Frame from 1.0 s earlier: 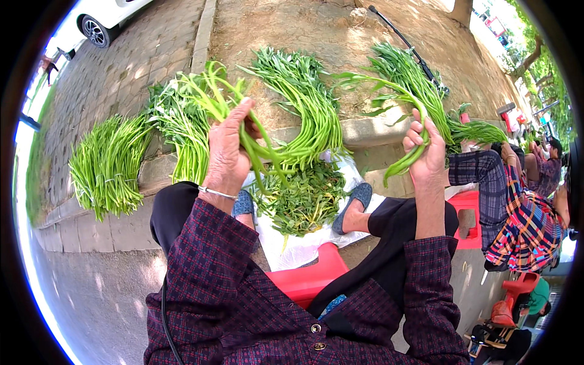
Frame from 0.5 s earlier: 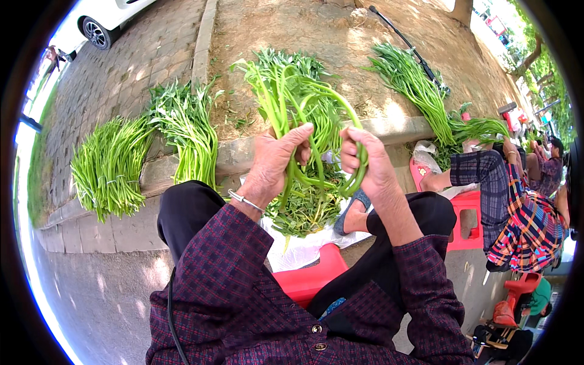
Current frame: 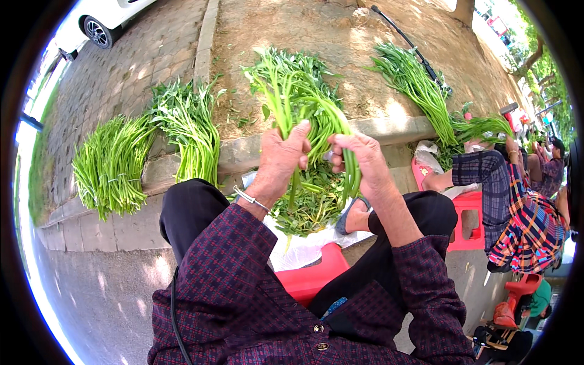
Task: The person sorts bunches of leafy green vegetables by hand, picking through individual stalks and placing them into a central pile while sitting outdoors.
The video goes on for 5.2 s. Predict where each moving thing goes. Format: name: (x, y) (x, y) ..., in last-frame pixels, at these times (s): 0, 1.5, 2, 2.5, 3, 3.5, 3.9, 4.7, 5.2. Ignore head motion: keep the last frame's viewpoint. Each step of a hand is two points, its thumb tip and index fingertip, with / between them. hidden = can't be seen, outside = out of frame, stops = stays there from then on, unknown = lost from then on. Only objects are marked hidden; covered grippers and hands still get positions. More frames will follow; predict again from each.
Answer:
bunch of pale green water spinach stalks: (287, 124) (303, 126) (291, 128) (268, 133) (273, 141) (272, 137) (273, 137) (257, 112) (266, 117)
bunch of long curved leafy water spinach stalks: (343, 126) (338, 124) (356, 116) (388, 108) (386, 111) (388, 107) (396, 105) (374, 129) (377, 130)
left hand: (306, 123)/(309, 131) (324, 131)/(329, 126) (311, 131)/(311, 124) (279, 116)/(289, 117) (274, 109)/(286, 111) (275, 109)/(289, 109) (275, 108)/(289, 111) (281, 107)/(279, 104) (289, 116)/(286, 115)
right hand: (341, 137)/(333, 140) (322, 158)/(320, 153) (366, 133)/(360, 133) (399, 126)/(390, 128) (394, 117)/(387, 119) (397, 115)/(386, 116) (407, 115)/(394, 118) (384, 149)/(373, 152) (386, 147)/(376, 152)

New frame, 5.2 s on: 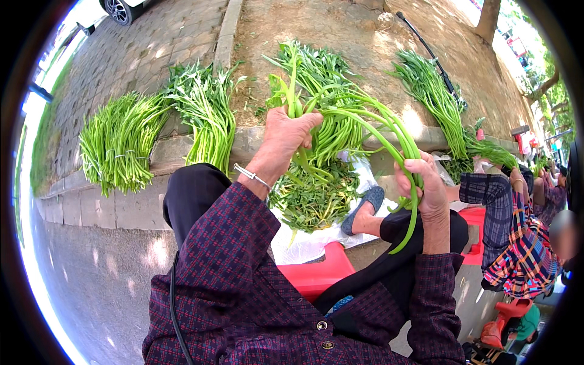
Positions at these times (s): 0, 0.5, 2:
bunch of pale green water spinach stalks: (294, 113) (281, 102) (274, 114)
bunch of long curved leafy water spinach stalks: (403, 142) (398, 147) (417, 139)
left hand: (317, 115)/(314, 114) (305, 100)/(305, 100) (294, 102)/(293, 105)
right hand: (410, 161)/(398, 164) (401, 169)/(393, 173) (422, 152)/(411, 157)

